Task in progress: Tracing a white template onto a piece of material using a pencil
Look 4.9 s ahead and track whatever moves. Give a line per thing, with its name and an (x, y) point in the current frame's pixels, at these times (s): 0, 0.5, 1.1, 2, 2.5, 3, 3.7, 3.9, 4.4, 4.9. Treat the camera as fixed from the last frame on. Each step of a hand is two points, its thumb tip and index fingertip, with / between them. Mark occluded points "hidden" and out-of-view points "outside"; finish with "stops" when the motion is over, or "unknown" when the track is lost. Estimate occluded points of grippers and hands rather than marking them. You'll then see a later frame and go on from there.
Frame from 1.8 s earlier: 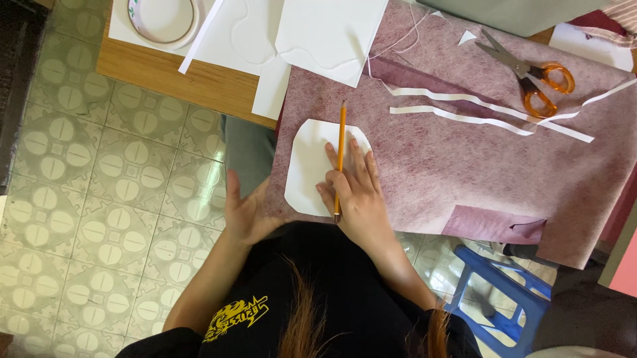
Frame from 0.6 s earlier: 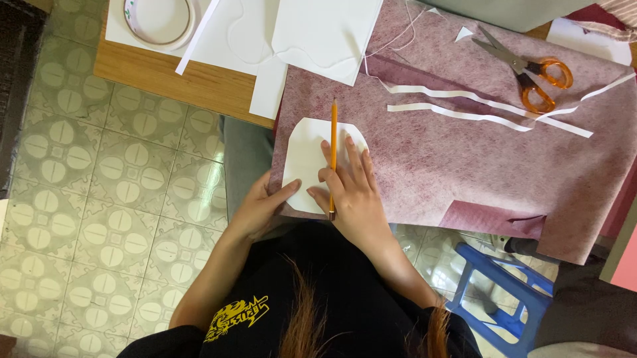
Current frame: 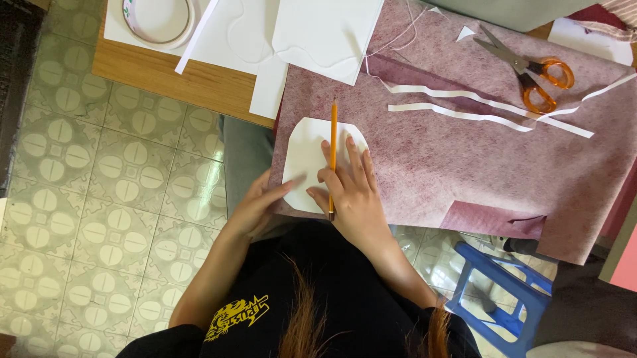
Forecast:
white paper template: (324, 165) (324, 163) (325, 165) (337, 171) (348, 164) (348, 174) (368, 169) (365, 166) (441, 134) (430, 122)
orange pencil: (332, 159) (336, 156) (363, 194) (379, 195) (397, 187) (394, 201) (429, 199) (432, 194) (494, 170) (479, 145)
pink-backed red leather sheet: (448, 131) (449, 132) (442, 140) (465, 150) (475, 151) (464, 136) (467, 145) (468, 141) (467, 139) (466, 128)
left hand: (293, 183)/(297, 168) (310, 153)/(310, 152) (310, 155)/(310, 152) (274, 164)/(290, 154) (276, 186)/(291, 166) (292, 143)/(287, 132) (293, 138)/(291, 129) (285, 130)/(280, 121) (281, 122)/(279, 115) (279, 125)/(274, 111)
right hand: (306, 188)/(322, 179) (311, 186)/(325, 179) (334, 220)/(348, 214) (362, 212)/(369, 222) (383, 199)/(389, 215) (377, 209)/(384, 229) (411, 206)/(405, 218) (408, 201)/(402, 198) (453, 172)/(463, 192) (417, 170)/(455, 165)

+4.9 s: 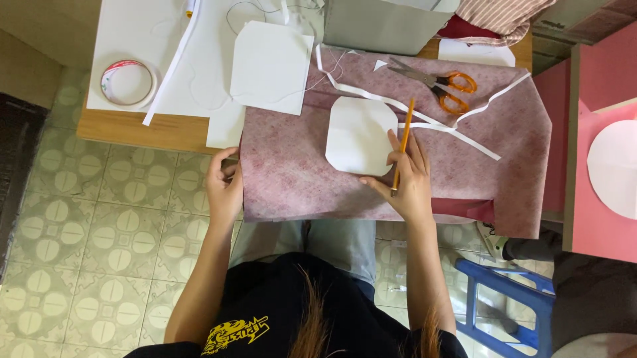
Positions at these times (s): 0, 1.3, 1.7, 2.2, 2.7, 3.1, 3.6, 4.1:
white paper template: (361, 136) (363, 128) (362, 129) (361, 129) (346, 148) (349, 182) (320, 175) (319, 177)
orange pencil: (403, 146) (409, 135) (423, 143) (396, 155) (387, 185) (445, 182) (375, 142) (376, 145)
left hand: (243, 162)/(237, 151) (232, 169)/(219, 150) (238, 175)/(220, 158) (244, 181)/(227, 167) (256, 195)/(243, 182) (263, 196)/(249, 184) (264, 198)/(257, 184) (269, 200)/(263, 184)
right hand: (360, 177)/(389, 166) (364, 165)/(390, 153) (377, 164)/(398, 159) (361, 175)/(380, 172) (365, 186)/(368, 201) (405, 183)/(418, 207) (354, 154)/(365, 168) (355, 158)/(365, 170)

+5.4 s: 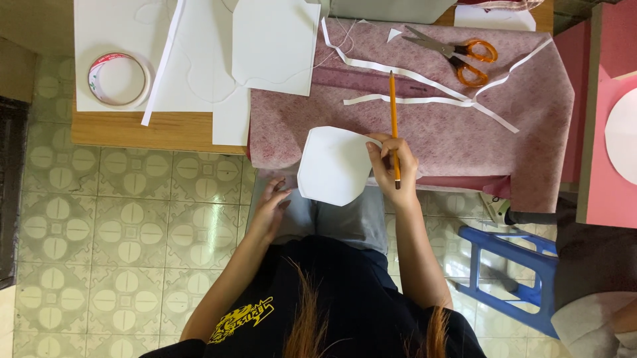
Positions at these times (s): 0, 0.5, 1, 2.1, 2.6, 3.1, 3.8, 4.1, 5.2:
white paper template: (334, 165) (335, 163) (318, 180) (291, 170) (310, 143) (312, 141) (295, 170) stops
orange pencil: (394, 129) (395, 128) (361, 137) (347, 134) (340, 196) (361, 168) (307, 199) (308, 201) (290, 153)
pink-backed red leather sheet: (411, 108) (412, 110) (411, 112) (406, 119) (408, 117) (408, 118) stops
left hand: (290, 191)/(284, 176) (292, 193)/(283, 186) (269, 189)/(295, 187) (242, 199)/(270, 183) (275, 199)/(287, 187) (271, 195)/(288, 189) (281, 203)/(293, 191) (291, 201)/(288, 187) (285, 197)/(288, 183)
right hand: (372, 143)/(383, 156) (371, 142)/(382, 156) (341, 156)/(353, 166) (325, 149)/(333, 154) (310, 211)/(329, 223) (342, 177)/(345, 193) (296, 214)/(303, 223) (295, 220)/(302, 224) (282, 192)/(294, 178)

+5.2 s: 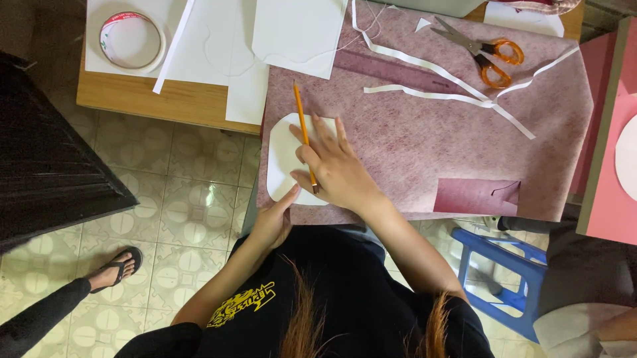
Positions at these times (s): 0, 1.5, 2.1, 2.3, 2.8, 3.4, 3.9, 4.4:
left hand: (292, 182)/(296, 168) (301, 185)/(293, 165) (257, 182)/(284, 165) (253, 158)/(273, 150) (287, 152)/(287, 147) (287, 150)/(288, 144) (292, 156)/(277, 132) (303, 163)/(294, 126)

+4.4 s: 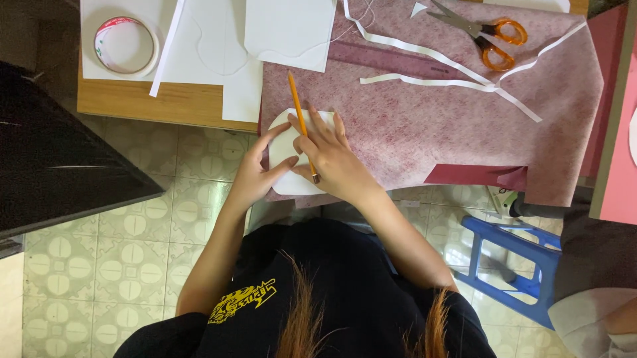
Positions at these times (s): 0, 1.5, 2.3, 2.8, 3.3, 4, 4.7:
white paper template: (305, 151) (305, 151) (305, 153) (306, 155) (321, 162) (353, 186) (345, 173)
orange pencil: (303, 125) (386, 136) (357, 145) (375, 147) (398, 162) (427, 167) (415, 178)
left hand: (301, 160)/(290, 123) (296, 159)/(288, 123) (295, 163)/(286, 124) (295, 162)/(274, 136) (287, 167)/(278, 168) (324, 205)/(323, 194) (347, 213)/(351, 208)
right hand: (293, 171)/(302, 155) (369, 135)/(369, 133) (336, 148)/(351, 150) (347, 148)/(366, 154) (371, 159)/(392, 169) (402, 154)/(421, 172) (392, 160)/(411, 180)

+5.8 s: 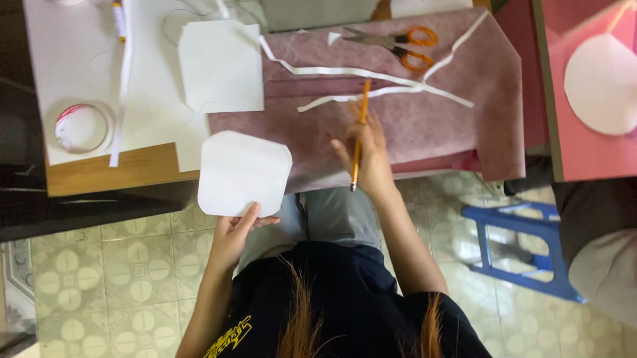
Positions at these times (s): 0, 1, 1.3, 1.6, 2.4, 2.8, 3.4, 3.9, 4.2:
white paper template: (245, 174) (341, 216) (338, 232) (328, 224) (267, 174) (262, 170) (266, 170) stops
orange pencil: (360, 134) (408, 216) (399, 215) (391, 220) (297, 178) (293, 168) (338, 121) (341, 125) (336, 129)
left hand: (260, 204)/(265, 209) (322, 244)/(316, 247) (312, 235)/(313, 223) (299, 227)/(298, 219) (252, 198)/(237, 183) (263, 178)/(259, 162) (278, 176)/(265, 151) stops
right hand: (328, 140)/(346, 134) (376, 209)/(401, 227) (370, 216)/(395, 232) (358, 224)/(384, 231) (275, 186)/(287, 185) (271, 185)/(282, 179) (306, 108)/(311, 114) (312, 104)/(299, 122) (304, 111)/(294, 121)

